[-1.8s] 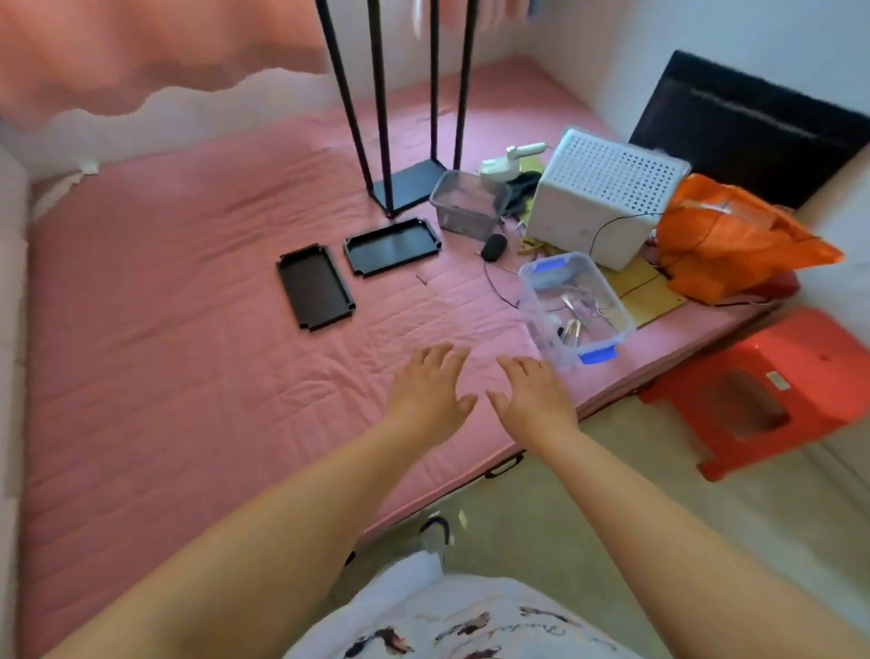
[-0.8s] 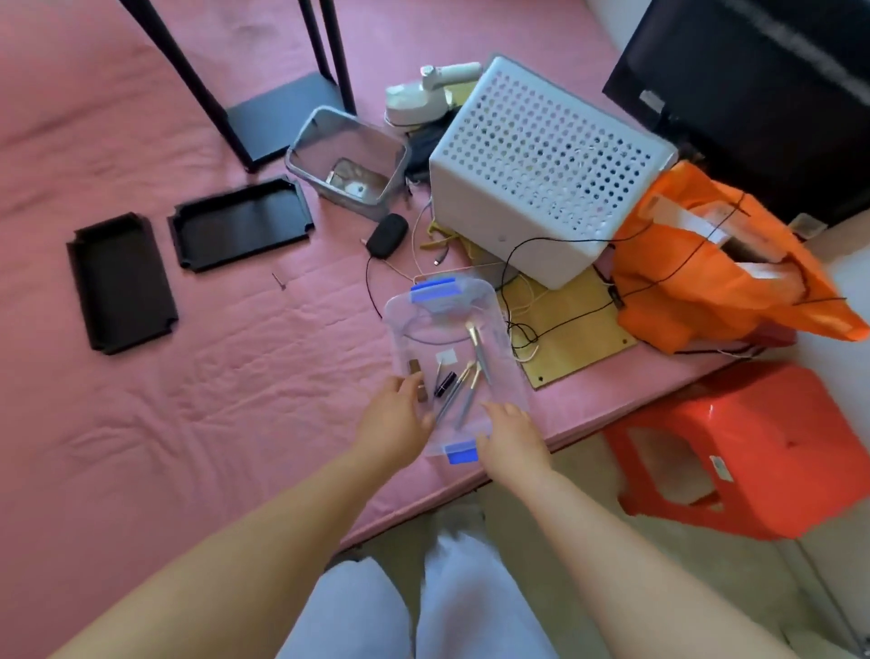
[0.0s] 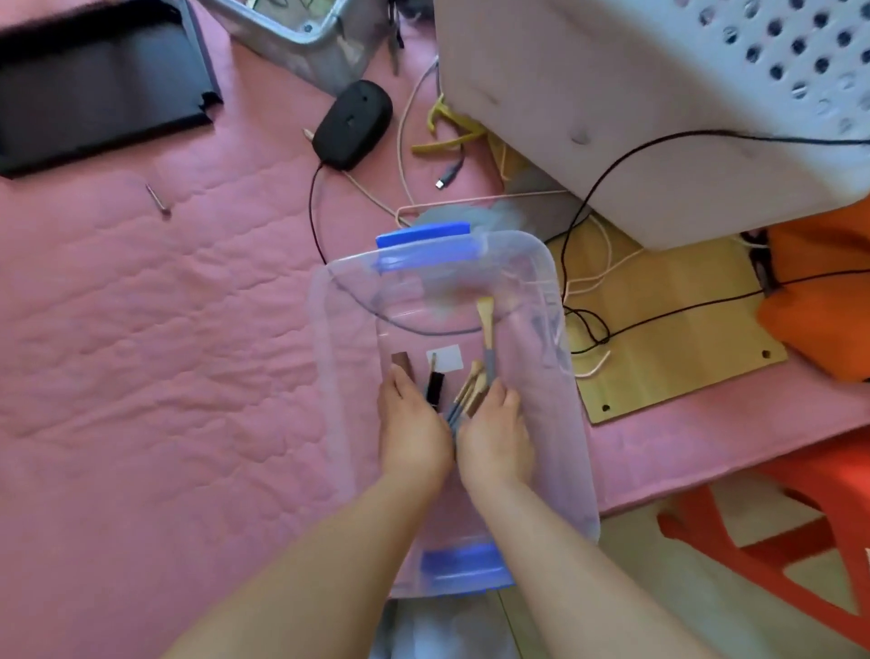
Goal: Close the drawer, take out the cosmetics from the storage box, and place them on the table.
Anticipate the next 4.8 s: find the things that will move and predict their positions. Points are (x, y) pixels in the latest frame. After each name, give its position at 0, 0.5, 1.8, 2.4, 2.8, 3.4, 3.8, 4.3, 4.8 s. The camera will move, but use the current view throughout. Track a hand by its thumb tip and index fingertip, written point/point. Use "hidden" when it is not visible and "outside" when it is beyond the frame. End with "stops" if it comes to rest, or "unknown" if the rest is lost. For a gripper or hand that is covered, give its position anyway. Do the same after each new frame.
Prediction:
bunch of gray-handled makeup brushes: (480, 374) (466, 364) (469, 398) (454, 400) (461, 384) (484, 401) outside hidden hidden
bunch of lipsticks with a thin brush: (415, 378) (425, 379) (420, 376) (412, 367) (409, 368) (369, 414) hidden hidden hidden
left hand: (434, 409)/(389, 363) (415, 384)/(417, 382) (422, 389)/(416, 388) (420, 380)/(418, 372) (425, 377)/(422, 369) (403, 430)/(414, 420) unknown
right hand: (471, 408)/(497, 382) (464, 393)/(484, 372) (470, 438)/(498, 447) (457, 393)/(485, 373) (458, 388)/(476, 388) (454, 407)/(452, 432) outside unknown

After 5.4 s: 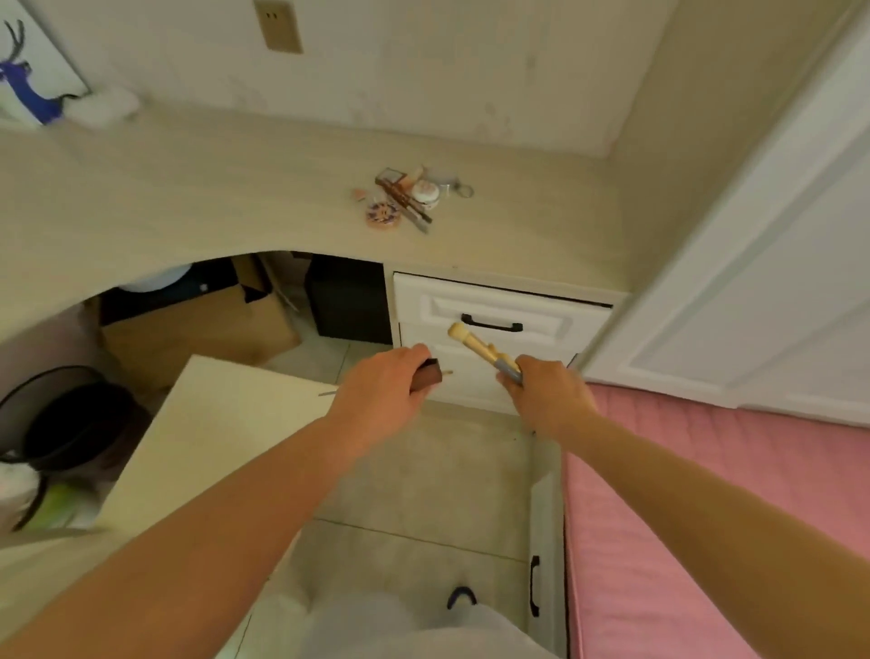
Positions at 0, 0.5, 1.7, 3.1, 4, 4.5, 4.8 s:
bunch of gray-handled makeup brushes: (500, 363) (427, 241) (393, 157) (386, 168) stops
bunch of lipsticks with a thin brush: (426, 375) (377, 246) (360, 163) (367, 171) (355, 164) stops
left hand: (437, 379)/(428, 366) (385, 246)/(373, 246) (359, 164)/(355, 165) (375, 172)/(372, 168) (380, 163)/(377, 156) (381, 169)/(377, 160) (374, 171)/(373, 159)
right hand: (500, 372)/(521, 387) (425, 241)/(440, 261) (390, 155)/(404, 159) (380, 166)/(382, 155) (391, 164)/(395, 156) (395, 166)/(397, 161) (397, 167)/(397, 163)

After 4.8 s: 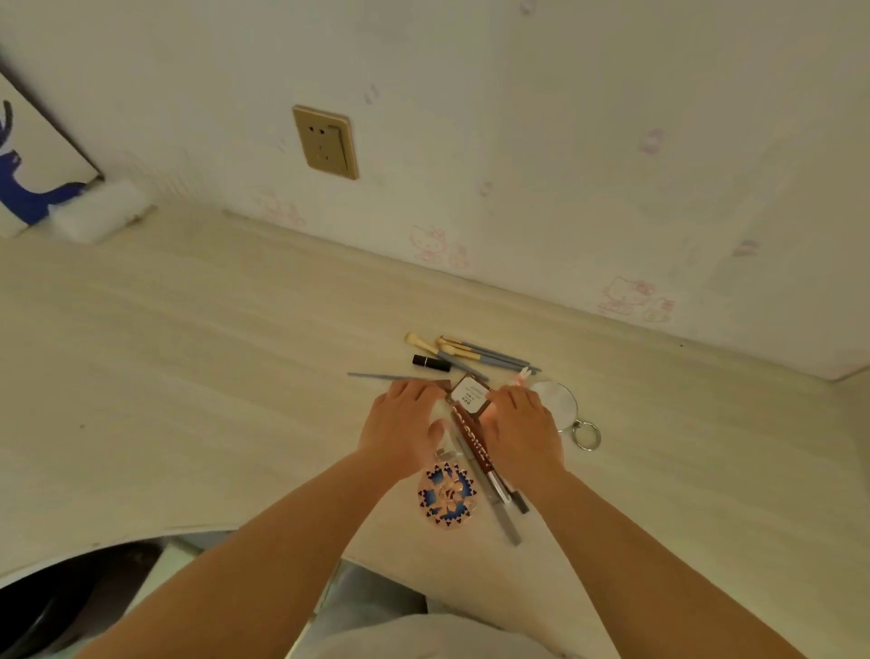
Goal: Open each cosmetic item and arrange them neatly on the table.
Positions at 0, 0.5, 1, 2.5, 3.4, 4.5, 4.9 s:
rose-gold compact with blue patterned lid: (447, 495) (450, 491) (456, 505) (326, 300) (326, 290) (303, 320) (304, 319)
left hand: (445, 414)/(446, 382) (450, 489)/(484, 460) (441, 520)/(493, 484) (322, 322)/(345, 266) (329, 299)/(331, 259) (288, 318)/(314, 293) (274, 304)/(304, 280)
right hand: (484, 410)/(484, 389) (520, 441)/(513, 435) (523, 491)/(513, 482) (342, 273)/(308, 291) (329, 288)/(320, 282) (307, 318)/(292, 313) (319, 310)/(305, 304)

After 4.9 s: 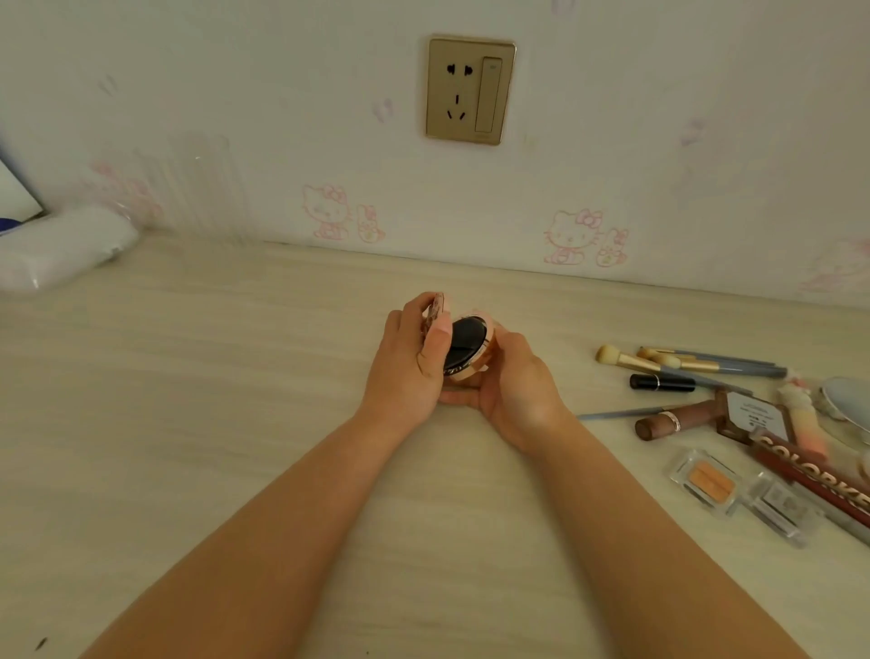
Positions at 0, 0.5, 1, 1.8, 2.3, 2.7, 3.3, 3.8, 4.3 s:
rose-gold compact with blue patterned lid: (461, 344) (457, 339) (454, 346) (432, 291) (433, 276) stops
left hand: (441, 313)/(441, 288) (442, 306)/(428, 284) (427, 302)/(424, 289) (394, 254)/(400, 289) (399, 241)/(408, 270) (401, 243)/(408, 272) (472, 326)/(476, 312) (716, 414)/(717, 398) outside
right hand: (480, 327)/(445, 325) (459, 353)/(477, 315) (460, 358)/(468, 330) (437, 305)/(446, 283) (438, 290)/(448, 266) (438, 290)/(449, 265) (485, 360)/(477, 355) (754, 440)/(724, 431) outside

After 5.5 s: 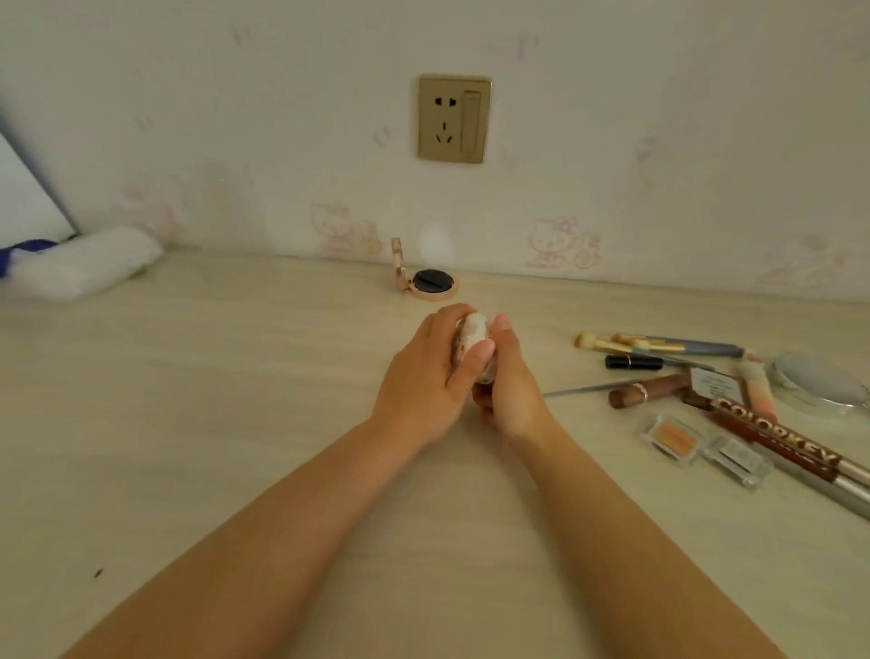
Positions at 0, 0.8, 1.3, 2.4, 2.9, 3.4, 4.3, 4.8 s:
small white patterned round compact: (474, 345) (489, 358) (467, 360) (493, 300) (505, 282) stops
left hand: (500, 334)/(479, 310) (480, 340)/(464, 328) (480, 343)/(458, 324) (482, 276)/(471, 288) (494, 267)/(481, 277) (497, 278)/(470, 279) (800, 385)/(797, 361) (860, 413)/(819, 352)
right hand: (489, 308)/(455, 349) (528, 323)/(467, 369) (487, 358)/(470, 339) (493, 310)/(511, 306) (499, 291)/(518, 296) (502, 292)/(530, 282) (864, 379)/(838, 366) outside/(852, 390)

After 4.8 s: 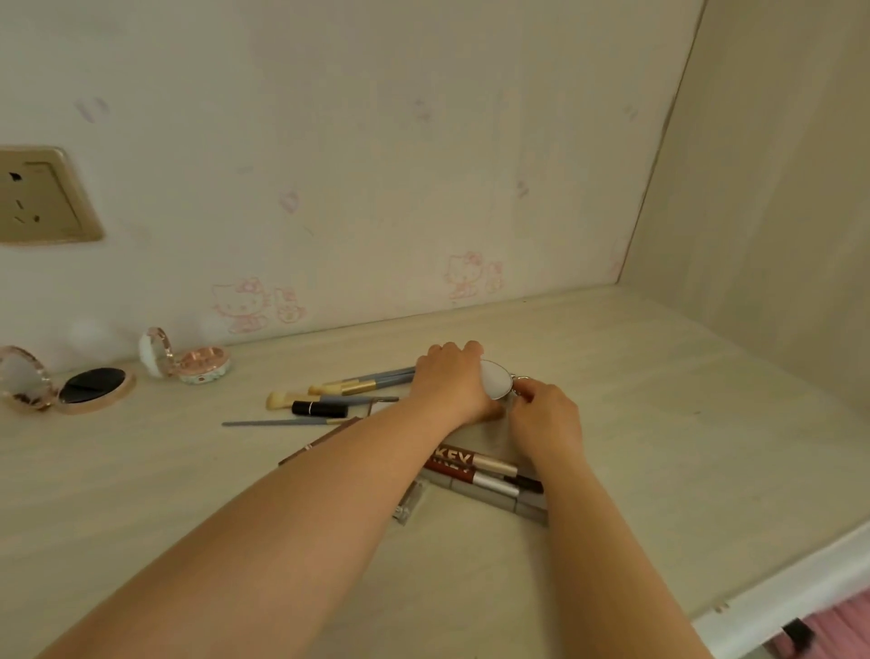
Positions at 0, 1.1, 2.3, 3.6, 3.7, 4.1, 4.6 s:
round silver compact with ring: (491, 380) (125, 408) (121, 454) (118, 445) (113, 447) (211, 356) (288, 333)
left hand: (508, 398)/(479, 352) (10, 378)/(95, 373) (110, 489)/(114, 406) (16, 451)/(68, 402) (37, 447)/(69, 402) (149, 319)/(186, 338) (257, 311)/(264, 329)
right hand: (517, 395)/(506, 379) (48, 440)/(124, 370) (140, 420)/(30, 481) (169, 407)/(125, 475) (163, 412)/(137, 475) (256, 339)/(233, 370) (316, 315)/(310, 346)

